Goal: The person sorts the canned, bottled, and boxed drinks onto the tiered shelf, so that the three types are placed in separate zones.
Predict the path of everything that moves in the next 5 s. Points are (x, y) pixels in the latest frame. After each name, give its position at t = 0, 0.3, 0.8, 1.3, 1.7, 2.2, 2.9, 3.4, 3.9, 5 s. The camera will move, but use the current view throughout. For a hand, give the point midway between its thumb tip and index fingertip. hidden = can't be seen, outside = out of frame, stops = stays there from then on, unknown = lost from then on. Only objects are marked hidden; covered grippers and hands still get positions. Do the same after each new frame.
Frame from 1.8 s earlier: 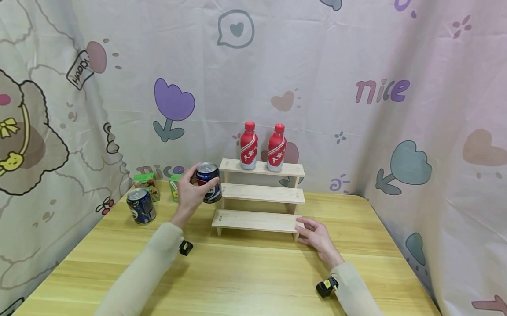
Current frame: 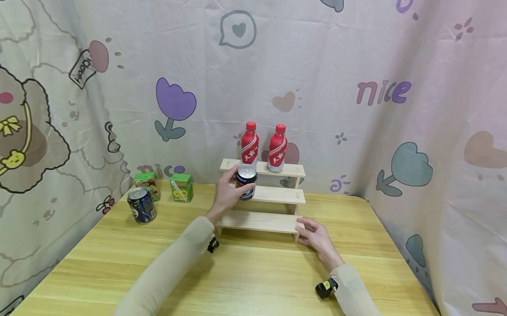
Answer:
blue Pepsi can: (246, 182) (251, 182) (259, 181) (265, 181) (270, 181) (274, 181) stops
left hand: (244, 174) (247, 174) (256, 174) (263, 173) (268, 174) (272, 172) (274, 171) (273, 170) (274, 170) (263, 171)

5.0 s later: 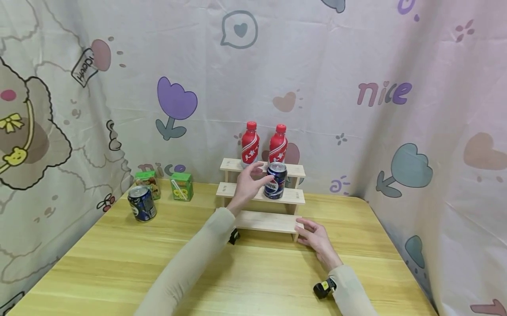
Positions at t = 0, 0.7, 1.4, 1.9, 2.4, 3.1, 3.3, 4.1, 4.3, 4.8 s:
blue Pepsi can: (143, 204) (143, 204) (143, 204) (143, 204) (143, 204) (143, 204) (145, 202) (145, 204) (147, 203) (154, 202)
left hand: (263, 170) (239, 181) (204, 193) (185, 195) (149, 186) (126, 189) (130, 190) (133, 195) (134, 195) (146, 189)

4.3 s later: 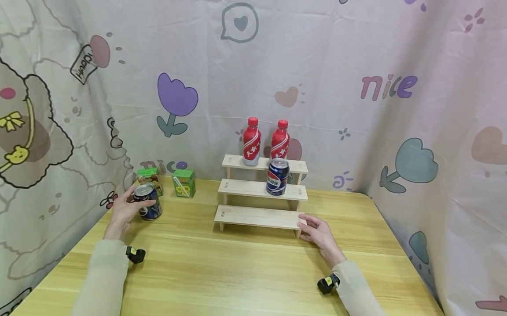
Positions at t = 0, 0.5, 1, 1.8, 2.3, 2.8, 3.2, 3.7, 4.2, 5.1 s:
blue Pepsi can: (148, 202) (155, 201) (165, 193) (184, 183) (197, 184) (208, 182) (217, 181) (227, 178) (233, 176) (247, 176)
left hand: (136, 192) (148, 187) (158, 181) (177, 172) (191, 171) (203, 171) (214, 168) (225, 168) (229, 165) (242, 165)

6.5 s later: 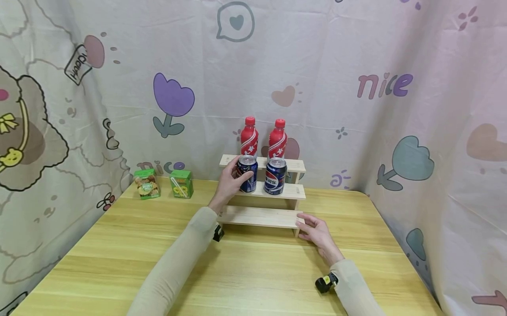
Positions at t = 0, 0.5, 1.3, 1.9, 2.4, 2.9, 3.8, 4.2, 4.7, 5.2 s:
left hand: (243, 163) (243, 163) (243, 162) (230, 166) (214, 171) (194, 176) (168, 178) (170, 178) stops

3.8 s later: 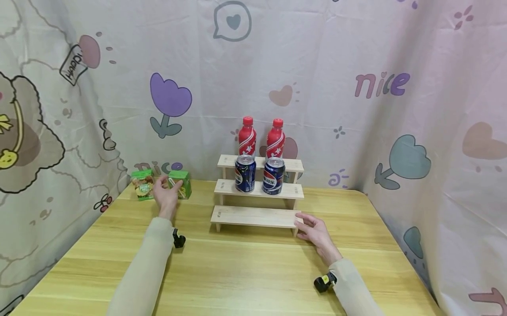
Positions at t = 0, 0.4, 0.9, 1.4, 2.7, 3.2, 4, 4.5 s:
green drink carton with straw: (181, 184) (181, 185) (185, 185) (184, 187) (192, 193) (199, 193) (215, 198) (228, 201)
left hand: (166, 179) (168, 179) (170, 177) (170, 179) (180, 182) (186, 181) (205, 188) (216, 193)

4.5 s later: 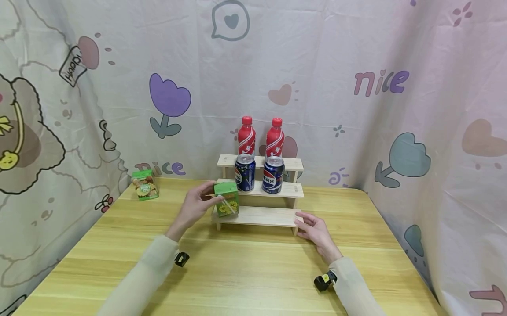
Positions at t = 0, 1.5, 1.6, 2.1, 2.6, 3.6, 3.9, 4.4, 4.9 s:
green drink carton with straw: (227, 200) (261, 205) (262, 206) (268, 205) (270, 204) stops
left hand: (216, 192) (250, 199) (252, 200) (258, 198) (262, 195) (264, 195) (264, 195) (263, 194) (249, 190)

